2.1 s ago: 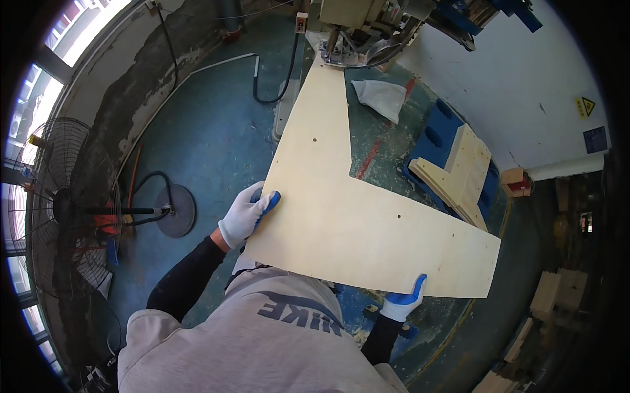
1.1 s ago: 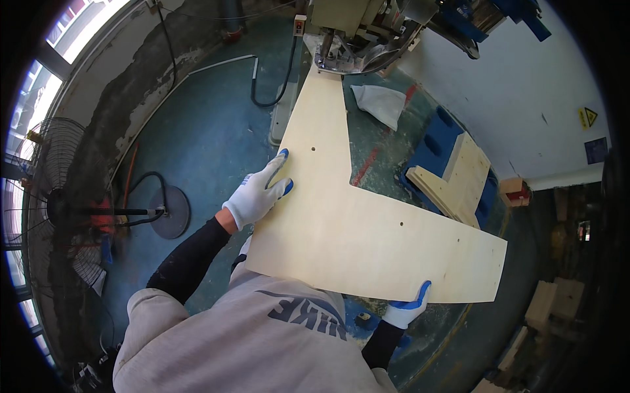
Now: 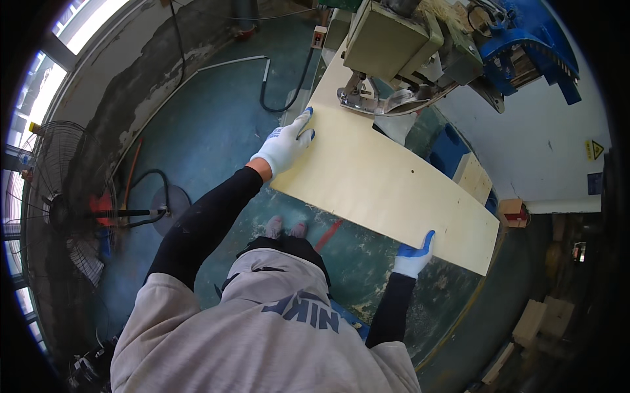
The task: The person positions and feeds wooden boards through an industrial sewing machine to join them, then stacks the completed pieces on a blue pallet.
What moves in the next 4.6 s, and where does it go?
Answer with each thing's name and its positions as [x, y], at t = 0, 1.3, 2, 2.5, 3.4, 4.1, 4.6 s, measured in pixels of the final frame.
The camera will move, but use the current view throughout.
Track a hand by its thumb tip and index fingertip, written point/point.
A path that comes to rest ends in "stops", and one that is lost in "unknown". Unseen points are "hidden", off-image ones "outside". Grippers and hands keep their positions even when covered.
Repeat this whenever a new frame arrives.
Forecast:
L-shaped pale plywood board: [362, 177] [318, 183] [297, 140] [309, 127] [310, 124] [232, 114] [240, 105]
left hand: [309, 138]/[306, 118] [219, 176]/[217, 155] [208, 119]/[209, 103] [226, 100]/[226, 85] [226, 96]/[229, 79] [161, 98]/[163, 86] [173, 91]/[174, 74]
right hand: [433, 235]/[428, 223] [397, 227]/[387, 214] [373, 192]/[366, 181] [381, 176]/[375, 167] [422, 198]/[413, 182] [358, 178]/[352, 167] [360, 173]/[358, 166]

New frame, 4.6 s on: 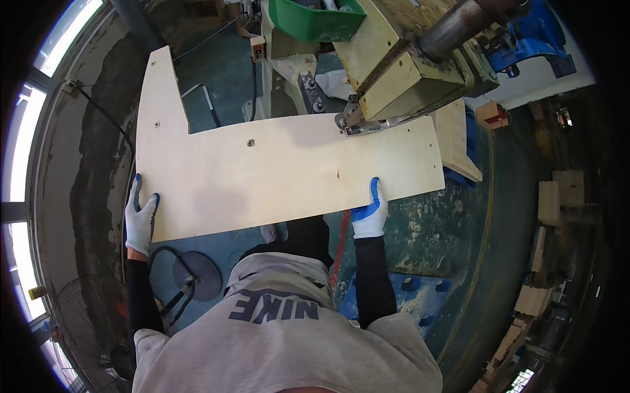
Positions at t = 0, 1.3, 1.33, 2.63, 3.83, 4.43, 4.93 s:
L-shaped pale plywood board: [236, 177] [201, 205] [201, 205] [197, 209] [185, 210] stops
left hand: [152, 196]/[139, 176] [108, 240]/[102, 232] [108, 240]/[101, 232] [103, 243]/[101, 237] [98, 248]/[97, 244] [100, 254]/[98, 250] [96, 251]/[93, 247]
right hand: [378, 182]/[370, 173] [374, 178]/[369, 168] [374, 178]/[370, 169] [377, 181]/[363, 170] [354, 170]/[346, 164] [352, 171]/[345, 167] [337, 185]/[331, 187]

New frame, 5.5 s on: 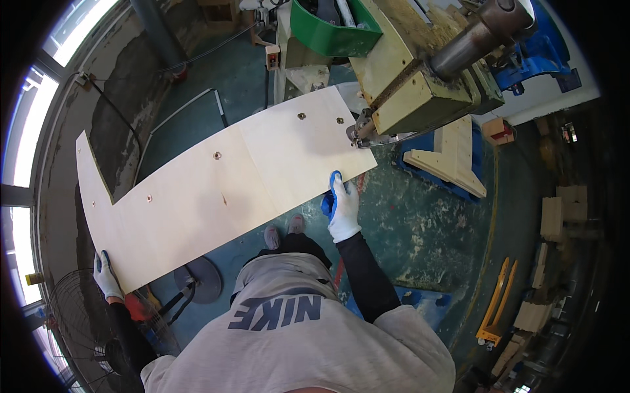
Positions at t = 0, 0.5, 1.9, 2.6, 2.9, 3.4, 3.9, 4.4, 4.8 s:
L-shaped pale plywood board: [187, 204] [187, 200] [199, 244] [301, 267] [407, 214] [477, 213] [489, 160] [458, 144] [444, 138]
left hand: [103, 252]/[101, 248] [99, 247]/[99, 243] [97, 294]/[100, 291] [184, 319]/[189, 327] [348, 241]/[340, 247] [466, 190]/[460, 185] [485, 149]/[479, 147] [457, 142]/[451, 140] [445, 141]/[441, 135]
right hand: [338, 175]/[331, 176] [337, 175]/[331, 173] [345, 242]/[341, 237] [415, 234]/[411, 220] [413, 235]/[420, 226] [481, 221]/[482, 218] [503, 177]/[499, 171] [473, 161]/[471, 161] [467, 155]/[469, 154]

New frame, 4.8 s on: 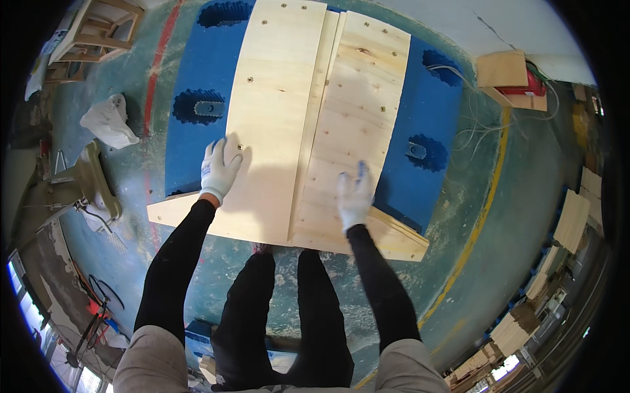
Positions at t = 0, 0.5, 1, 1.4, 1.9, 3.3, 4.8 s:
L-shaped pale plywood board: [271, 128] [277, 124] [277, 124] [274, 124] [285, 126] [275, 146] [275, 146]
L-shaped knotty plywood board: [352, 138] [354, 143] [353, 143] [349, 149] [355, 147] [347, 151] [347, 151]
left hand: [242, 154]/[228, 137] [326, 181]/[315, 151] [315, 169]/[307, 141] [252, 83]/[246, 81] [255, 82]/[250, 76] [230, 120]/[232, 114] [206, 368]/[212, 364]
right hand: [345, 176]/[365, 164] [371, 153]/[395, 148] [372, 154]/[396, 148] [389, 125]/[398, 121] [401, 104]/[401, 100] [393, 143]/[390, 140] [232, 331]/[237, 318]

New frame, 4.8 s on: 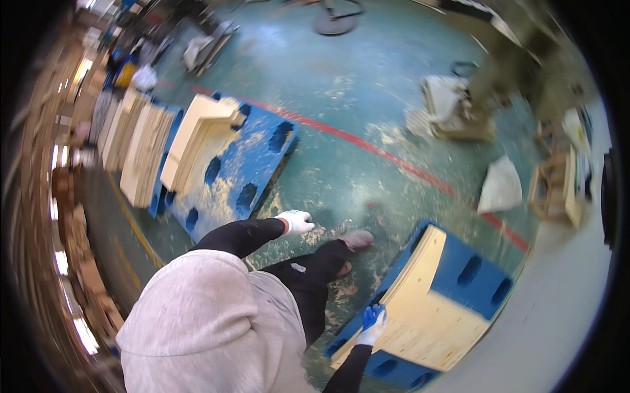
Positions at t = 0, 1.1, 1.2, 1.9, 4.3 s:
L-shaped plywood board with a seam: [195, 123] [213, 107] [213, 107] [210, 111] [403, 58]
left hand: [315, 227]/[309, 224] [228, 122]/[233, 122] [228, 122]/[233, 122] [230, 156]/[237, 155] [370, 58]/[404, 50]
right hand: [384, 310]/[381, 304] [302, 130]/[306, 134] [303, 130]/[307, 134] [295, 130]/[297, 136] [370, 150]/[376, 150]

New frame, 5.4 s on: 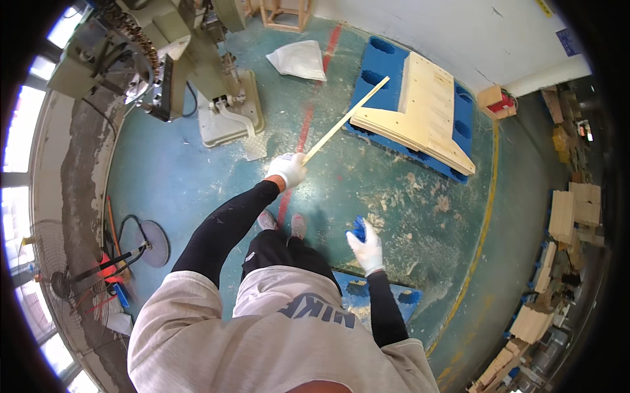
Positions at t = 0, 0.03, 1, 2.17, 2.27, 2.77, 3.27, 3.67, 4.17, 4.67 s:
L-shaped plywood board with a seam: [330, 133] [332, 130] [252, 161] [211, 123] [208, 120] [208, 116] [205, 121] [207, 123] [228, 110] [226, 113]
left hand: [305, 168]/[300, 163] [308, 167]/[302, 162] [141, 176]/[145, 167] [123, 137]/[125, 125] [124, 138]/[125, 126] [120, 140]/[124, 128] [110, 149]/[113, 137] [110, 150]/[109, 138] [138, 125]/[145, 115] [137, 128]/[140, 118]
right hand: [347, 234]/[359, 220] [341, 236]/[357, 219] [350, 206]/[345, 186] [291, 148]/[291, 137] [289, 148]/[287, 134] [289, 139]/[290, 125] [293, 144]/[287, 129] [291, 156]/[286, 141] [327, 152]/[329, 137] [323, 155]/[323, 139]

